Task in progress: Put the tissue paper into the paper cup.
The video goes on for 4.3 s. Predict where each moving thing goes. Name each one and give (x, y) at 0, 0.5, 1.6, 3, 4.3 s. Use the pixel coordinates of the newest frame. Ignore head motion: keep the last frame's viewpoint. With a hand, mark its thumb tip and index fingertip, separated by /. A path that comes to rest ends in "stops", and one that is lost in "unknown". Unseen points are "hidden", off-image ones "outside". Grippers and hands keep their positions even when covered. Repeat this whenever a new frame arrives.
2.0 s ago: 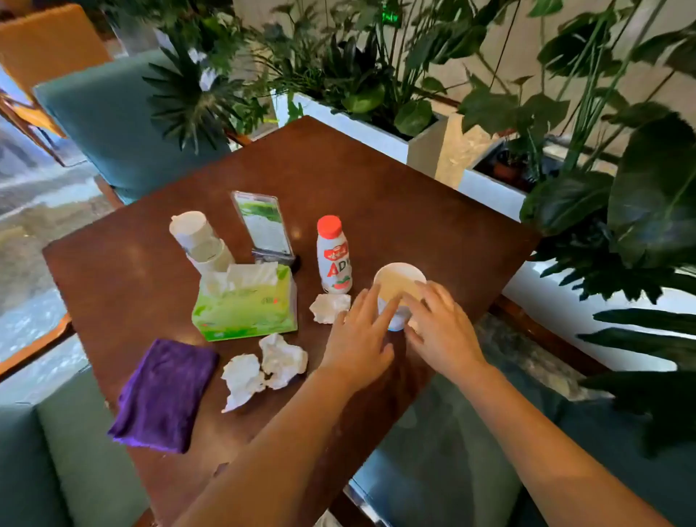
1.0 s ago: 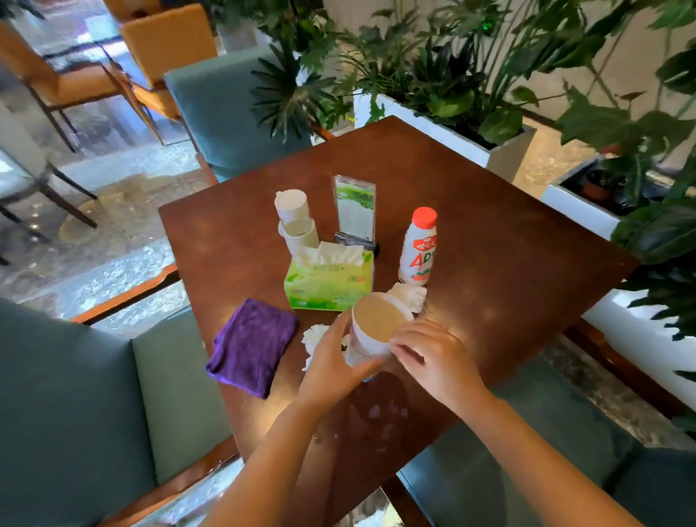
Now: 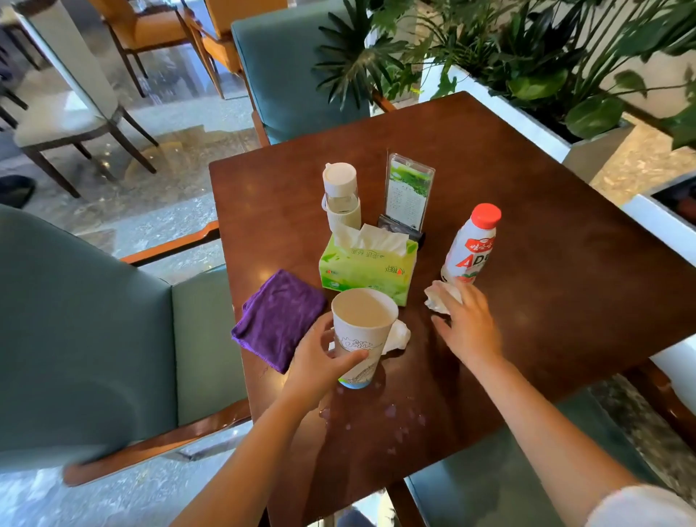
white paper cup: (362, 335) (331, 334) (298, 347) (284, 354) (305, 345)
small crumpled tissue: (439, 297) (441, 315) (379, 315) hidden hidden
crumpled white tissue: (397, 336) (397, 336) (377, 335) hidden hidden
crumpled white tissue: (349, 331) (349, 331) (349, 331) (349, 331) (311, 347)
left hand: (365, 353)/(347, 316) (337, 357)/(313, 316) (308, 374)/(274, 332) (302, 377)/(272, 334) (325, 373)/(298, 325)
right hand: (438, 313)/(437, 284) (451, 322)/(441, 315) (379, 348)/(372, 326) (289, 357)/(281, 352) (319, 342)/(305, 328)

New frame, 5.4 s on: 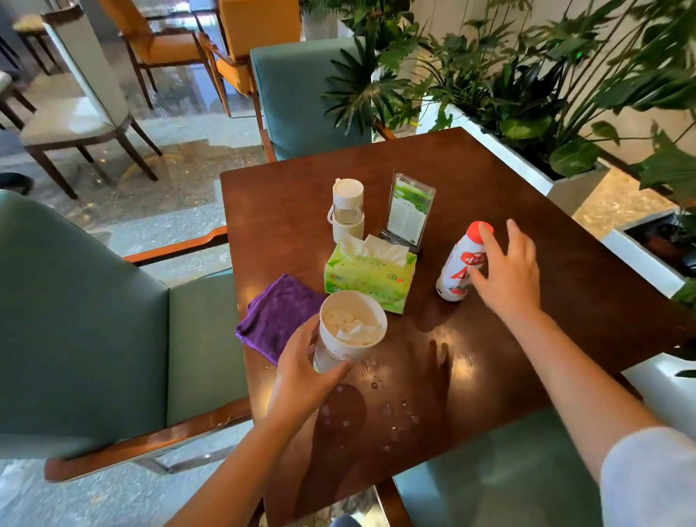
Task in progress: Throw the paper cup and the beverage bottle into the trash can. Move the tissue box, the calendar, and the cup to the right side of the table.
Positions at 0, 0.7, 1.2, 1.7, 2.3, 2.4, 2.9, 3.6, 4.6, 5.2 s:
white paper cup: (349, 330) (338, 324) (300, 349) (164, 482) (201, 513) (219, 507) (243, 500) (244, 501) (244, 501) hidden
red-capped beverage bottle: (462, 263) (431, 280) (391, 337) (187, 517) (222, 524) (236, 519) (256, 514) (258, 508) (258, 508) hidden
left hand: (355, 362)/(328, 313) (351, 353)/(319, 309) (304, 397)/(267, 350) outside/(85, 515) outside/(170, 519) outside/(193, 512) outside/(224, 508) outside (320, 388)/(309, 371) (347, 321)/(340, 298)
right hand: (474, 271)/(486, 229) (438, 279)/(435, 251) (393, 324)/(392, 283) outside/(148, 507) outside/(206, 522) outside/(220, 516) (251, 516)/(249, 503) outside/(127, 524) (365, 391)/(372, 355) (381, 302)/(392, 257)

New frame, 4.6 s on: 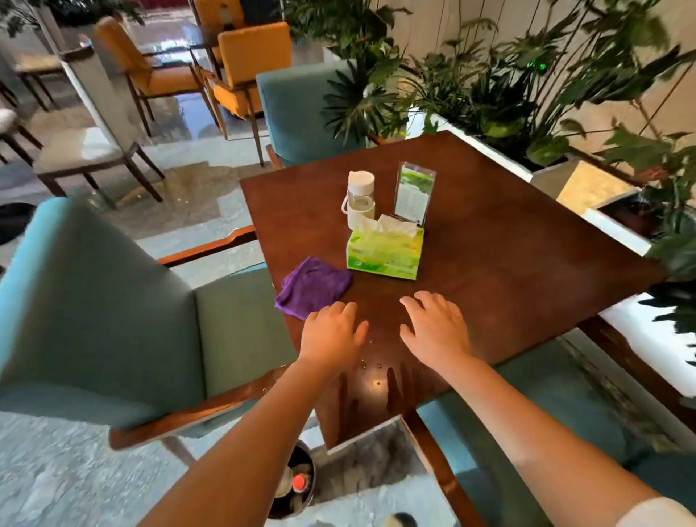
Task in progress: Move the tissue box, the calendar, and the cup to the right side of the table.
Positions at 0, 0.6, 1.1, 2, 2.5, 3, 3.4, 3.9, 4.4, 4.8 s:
green tissue box: (385, 249) (385, 249) (382, 252) (501, 237) (516, 224) (523, 209) (524, 203) stops
acrylic calendar stand: (413, 196) (413, 196) (413, 196) (413, 196) (413, 196) (413, 196) (413, 196) (414, 197) (487, 196) (490, 197)
left hand: (365, 318)/(353, 310) (372, 284)/(364, 268) (391, 298)/(384, 273) (429, 278)/(414, 255) stops
right hand: (400, 320)/(402, 294) (400, 265)/(407, 227) (396, 266)/(389, 222) (501, 254)/(520, 220) (502, 257)/(514, 215) (521, 240)/(523, 202) (467, 218)/(479, 195) (432, 183)/(434, 178) (506, 183)/(510, 180) (507, 185)/(516, 172)

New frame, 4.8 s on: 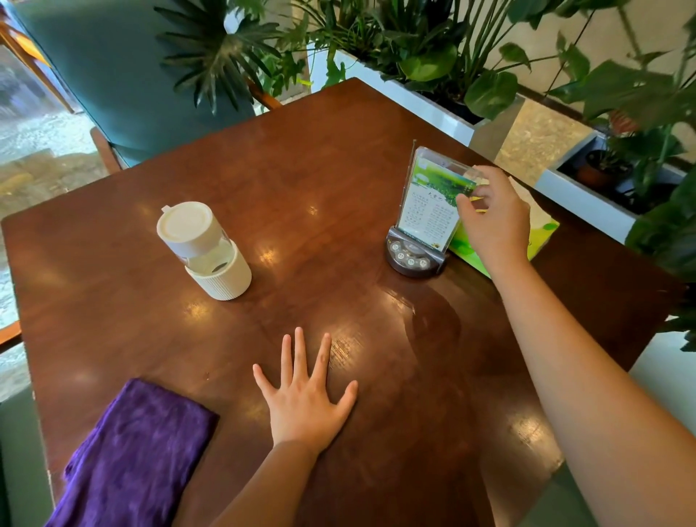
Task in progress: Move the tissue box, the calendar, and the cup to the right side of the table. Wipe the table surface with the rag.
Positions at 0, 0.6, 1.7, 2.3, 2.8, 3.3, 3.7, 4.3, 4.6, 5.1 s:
white lidded tumbler: (204, 251) (204, 251) (298, 242) (492, 287) (486, 269) (460, 295) stops
purple rag: (135, 459) (135, 459) (135, 459) (135, 459) (135, 459) (135, 459) (128, 465) (133, 473) (148, 394) (219, 327)
left hand: (354, 378)/(324, 332) (352, 377)/(323, 331) (351, 378)/(321, 331) (353, 379)/(323, 331) (353, 379)/(323, 332) (354, 379)/(327, 333) (175, 451)/(166, 417) (128, 495)/(138, 468) (98, 401)/(124, 377) (182, 325)/(176, 295)
right hand: (460, 196)/(473, 167) (316, 222)/(332, 171) (293, 260)/(287, 199) (478, 290)/(503, 241) (476, 263)/(497, 220) (434, 293)/(448, 243) (215, 413)/(196, 378) (167, 473)/(157, 466) (146, 376)/(144, 374) (223, 309)/(205, 289)

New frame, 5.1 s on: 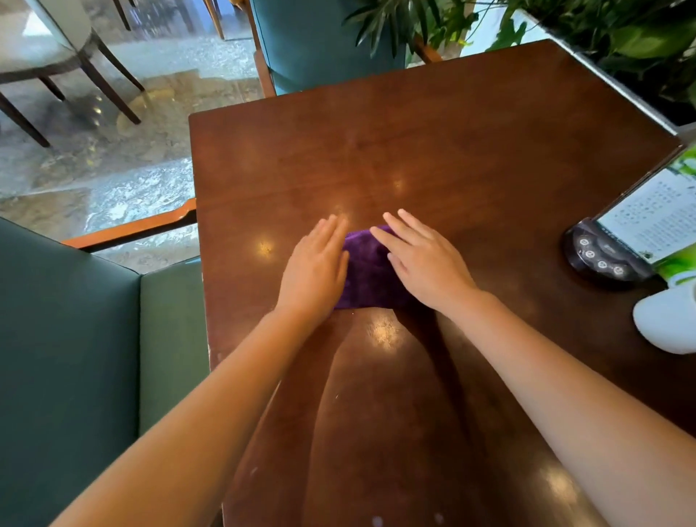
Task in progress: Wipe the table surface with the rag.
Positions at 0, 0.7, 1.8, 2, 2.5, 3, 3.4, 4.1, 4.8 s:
purple rag: (370, 269) (344, 341) (417, 450) (489, 397) outside outside (452, 490) outside outside
left hand: (346, 255)/(345, 225) (334, 351)/(337, 309) (307, 362)/(314, 321) (312, 364)/(315, 322) (318, 399)/(321, 356) (318, 397)/(320, 353) (318, 399)/(321, 354) (318, 395)/(319, 352) outside
right hand: (387, 253)/(373, 227) (351, 345)/(351, 300) (386, 452)/(373, 395) (448, 391)/(449, 340) outside/(505, 483) outside (441, 458)/(450, 407) outside outside

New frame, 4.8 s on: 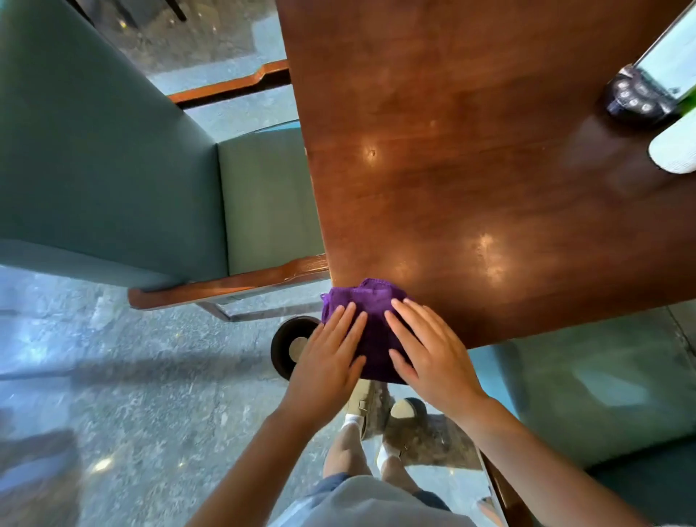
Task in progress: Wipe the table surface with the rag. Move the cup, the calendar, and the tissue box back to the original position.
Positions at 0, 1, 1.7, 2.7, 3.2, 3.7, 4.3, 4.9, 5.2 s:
white lidded tumbler: (676, 147) (676, 147) (676, 147) (676, 147) (676, 147) (676, 147) (676, 147) (676, 147) outside
purple rag: (370, 327) (387, 355) (387, 189) (353, 118) (349, 120) (337, 125) stops
left hand: (363, 352)/(361, 308) (366, 366)/(373, 350) (363, 158)/(372, 150) (332, 114)/(333, 111) (348, 134)/(339, 103) (427, 77)/(410, 82) (618, 136)/(623, 95) (567, 188)/(558, 147) (568, 188)/(558, 147)
right hand: (391, 347)/(389, 312) (405, 355)/(394, 341) (421, 173)/(405, 157) (374, 98)/(360, 102) (374, 118)/(365, 100) (467, 76)/(470, 68) outside outside outside

